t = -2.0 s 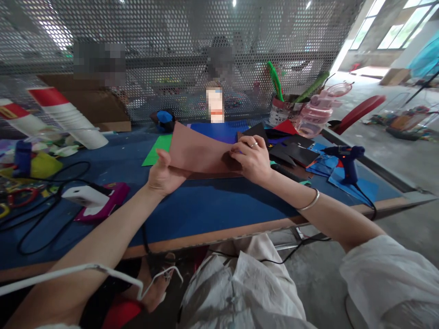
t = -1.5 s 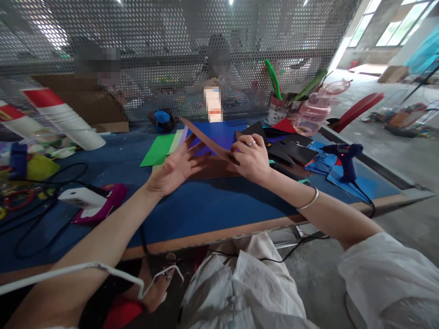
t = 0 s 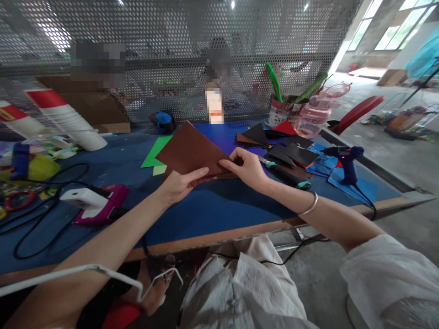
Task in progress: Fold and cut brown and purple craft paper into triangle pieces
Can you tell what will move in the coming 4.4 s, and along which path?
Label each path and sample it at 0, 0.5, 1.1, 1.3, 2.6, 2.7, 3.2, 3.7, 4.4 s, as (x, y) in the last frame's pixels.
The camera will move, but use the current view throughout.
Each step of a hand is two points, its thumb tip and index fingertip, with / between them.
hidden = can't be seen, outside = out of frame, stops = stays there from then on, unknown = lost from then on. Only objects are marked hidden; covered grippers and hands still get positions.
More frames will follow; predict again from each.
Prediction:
folded brown craft paper: (193, 152) (193, 152) (198, 149) (195, 149) (183, 146) (182, 147) (182, 146) (179, 144) (178, 145)
left hand: (211, 168)/(210, 150) (210, 169)/(211, 151) (217, 170)/(217, 156) (214, 166)/(215, 158) (210, 162)/(204, 159) (207, 159)/(199, 160) (207, 160)/(201, 160) (207, 160)/(201, 152) (208, 161)/(201, 155)
right hand: (216, 159)/(233, 165) (217, 162)/(226, 166) (216, 160)/(229, 168) (213, 163)/(223, 169) (213, 174)/(213, 166) (213, 172)/(213, 164) (217, 168)/(215, 163) (217, 167)/(216, 164) (217, 166)/(218, 168)

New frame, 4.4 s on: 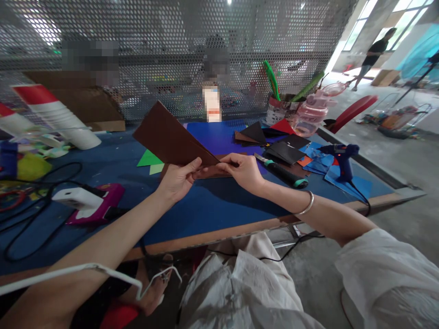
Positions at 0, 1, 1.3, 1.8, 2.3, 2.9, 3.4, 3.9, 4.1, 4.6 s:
folded brown craft paper: (176, 143) (170, 145) (165, 142) (162, 142) (161, 143) (166, 144) (179, 145) stops
left hand: (206, 159)/(199, 153) (214, 169)/(205, 162) (209, 164)/(201, 160) (206, 163)/(198, 159) (205, 161)/(199, 160) (207, 164)/(199, 160) (206, 160)/(199, 154) (199, 154)/(191, 148) stops
right hand: (215, 164)/(216, 166) (214, 166)/(216, 172) (211, 168)/(215, 172) (211, 167)/(216, 171) (216, 169)/(219, 172) (212, 165)/(218, 173) (212, 172)/(223, 177) (211, 175)/(223, 179) stops

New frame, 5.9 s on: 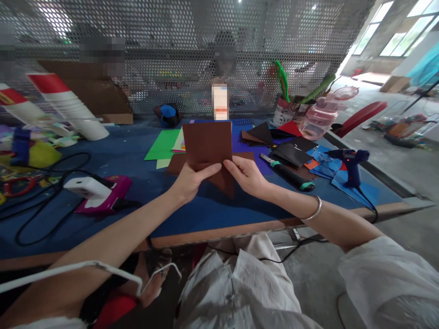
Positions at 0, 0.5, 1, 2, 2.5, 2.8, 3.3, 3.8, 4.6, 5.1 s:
folded brown craft paper: (210, 153) (214, 152) (215, 154) (222, 181) (223, 181) (222, 182) (215, 190) stops
left hand: (224, 166)/(220, 157) (209, 149)/(218, 161) (202, 142)/(216, 157) (191, 143)/(185, 140) (225, 203)/(234, 203) (222, 204)/(235, 202) (219, 222)/(241, 211) (225, 225)/(231, 217) (225, 223)/(226, 217) (221, 220)/(229, 215)
right hand: (223, 161)/(228, 174) (226, 156)/(231, 169) (227, 155)/(236, 168) (227, 179)/(245, 182) (231, 182)/(238, 186) (230, 184)/(238, 184) (224, 192)/(233, 194) (224, 189)/(234, 185) (221, 179)/(217, 178) (228, 178)/(225, 177)

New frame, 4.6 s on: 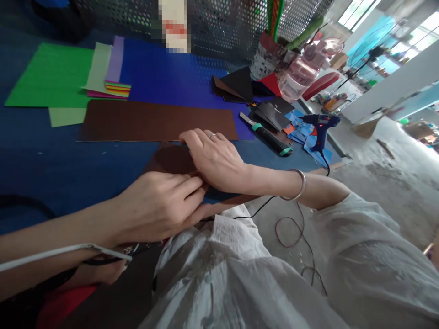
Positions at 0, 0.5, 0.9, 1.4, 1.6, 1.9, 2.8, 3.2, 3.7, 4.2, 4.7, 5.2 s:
folded brown craft paper: (178, 163) (181, 163) (187, 164) (183, 162) (182, 162) (191, 165) (196, 173) (184, 172) (199, 171) (198, 172) (184, 173) (190, 169)
left hand: (206, 204)/(204, 194) (199, 201)/(208, 192) (198, 200)/(212, 189) (199, 198)/(210, 188) (198, 198)/(212, 189) (209, 178)/(204, 186) (202, 191)/(172, 203) (184, 199)/(151, 205) (214, 183)/(189, 201) (199, 192)/(176, 203) (177, 204)/(142, 226) (219, 211)/(217, 202)
right hand: (192, 147)/(185, 145) (202, 145)/(195, 144) (233, 136)/(224, 135) (206, 148)/(196, 150) (200, 154)/(191, 153) (199, 154)/(190, 152) (199, 154)/(191, 149) (201, 155)/(192, 149) (193, 159)/(190, 150) (197, 155)/(191, 149) (199, 153)/(191, 149) (200, 152)/(192, 149)

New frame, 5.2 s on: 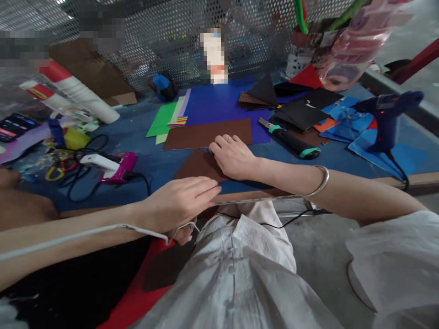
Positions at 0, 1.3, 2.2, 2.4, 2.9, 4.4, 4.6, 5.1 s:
folded brown craft paper: (202, 167) (200, 170) (202, 169) (202, 169) (193, 174) (203, 170) (201, 169) (199, 177)
left hand: (211, 199)/(217, 194) (194, 211)/(201, 202) (194, 209)/(199, 199) (194, 208)/(200, 199) (192, 210)/(197, 201) (193, 206)/(199, 200) (191, 202)/(198, 199) (167, 171)/(173, 166)
right hand: (216, 155)/(213, 153) (219, 152)/(215, 150) (230, 150)/(227, 148) (240, 147)/(237, 144) (194, 161)/(194, 160) (238, 150)/(239, 149) (223, 168)/(231, 160) (213, 185)/(214, 163)

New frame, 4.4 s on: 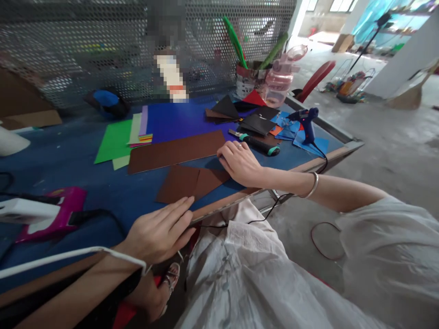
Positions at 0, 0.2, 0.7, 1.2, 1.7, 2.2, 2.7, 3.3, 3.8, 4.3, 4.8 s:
folded brown craft paper: (191, 183) (189, 182) (185, 192) (164, 143) (206, 186) (197, 165) stops
left hand: (190, 222)/(194, 213) (189, 216)/(194, 212) (156, 190)/(161, 183) (159, 160)/(142, 137) (182, 198)/(199, 188) (191, 167)/(188, 160) (184, 169)/(189, 163) (175, 192)/(202, 182) (179, 193)/(202, 184) (181, 194)/(202, 185) (188, 182)/(180, 158)
right hand: (220, 157)/(218, 157) (209, 176)/(214, 168) (203, 196)/(198, 174) (193, 145)/(198, 141) (226, 183)/(212, 184) (207, 166)/(208, 158) (210, 168)/(215, 163) (210, 168)/(215, 165) (209, 166)/(211, 160) (205, 174)/(220, 171) (204, 176)/(206, 169)

